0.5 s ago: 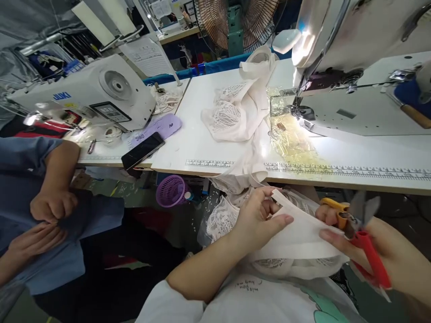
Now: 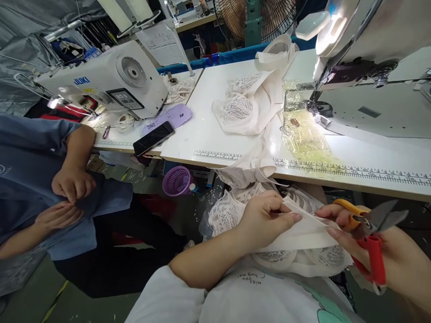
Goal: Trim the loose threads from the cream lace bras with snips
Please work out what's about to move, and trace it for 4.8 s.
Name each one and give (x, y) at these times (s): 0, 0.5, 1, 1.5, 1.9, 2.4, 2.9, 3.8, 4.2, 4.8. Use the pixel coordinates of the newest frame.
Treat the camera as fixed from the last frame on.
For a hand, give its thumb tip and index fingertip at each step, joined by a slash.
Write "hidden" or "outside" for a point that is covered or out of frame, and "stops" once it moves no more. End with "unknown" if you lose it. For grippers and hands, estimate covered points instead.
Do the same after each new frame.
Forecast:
scissors with red and orange handles: (369, 231) (358, 228) (346, 228) outside (393, 238) (382, 248) (371, 239) (371, 268) (427, 265) (370, 242)
cream lace bra: (302, 240) (304, 246) (300, 246) (321, 237) (301, 237) (307, 244) (304, 243) (305, 248) (308, 245) (297, 244)
left hand: (309, 218)/(291, 224) (315, 237)/(301, 230) (309, 223)/(299, 224) (322, 198)/(320, 203) (288, 204)/(295, 190) (331, 223)/(311, 224) (339, 224)/(309, 225) (333, 227)/(311, 229) (331, 221)/(315, 227) (329, 221)/(313, 227)
right hand: (323, 227)/(334, 228) (316, 228)/(332, 233) (312, 225)/(321, 229) (373, 210)/(373, 209) (345, 218)/(345, 226) (326, 244)/(338, 238) (344, 248)/(336, 241) (341, 271)/(373, 288) (359, 259)/(374, 258) (326, 238)/(342, 237)

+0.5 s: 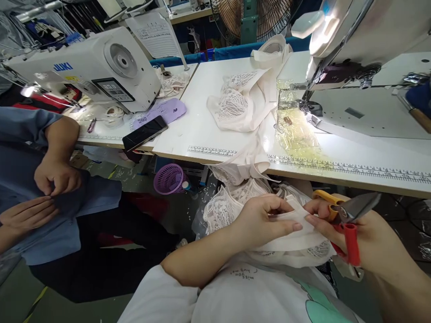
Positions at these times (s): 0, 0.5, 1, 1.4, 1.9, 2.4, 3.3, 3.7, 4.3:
scissors with red and orange handles: (345, 220) (334, 220) outside (374, 227) (365, 236) (356, 229) (354, 257) (403, 250) (355, 232)
cream lace bra: (296, 238) (292, 238) (312, 227) (294, 230) (299, 236) (296, 235) (297, 240) (300, 237) (289, 236)
left hand: (307, 229)/(294, 223) (301, 215)/(292, 217) (314, 191)/(313, 195) (282, 197)/(289, 183) (321, 216)/(303, 217) (328, 216)/(301, 219) (323, 219)/(303, 222) (321, 214)/(306, 220) (320, 213)/(305, 219)
right hand: (307, 221)/(321, 225) (304, 218)/(312, 222) (358, 202)/(358, 201) (333, 211)/(333, 218) (316, 235)/(327, 229) (332, 238)/(324, 233) (329, 261)/(356, 275) (345, 248)/(358, 246) (316, 230)/(330, 229)

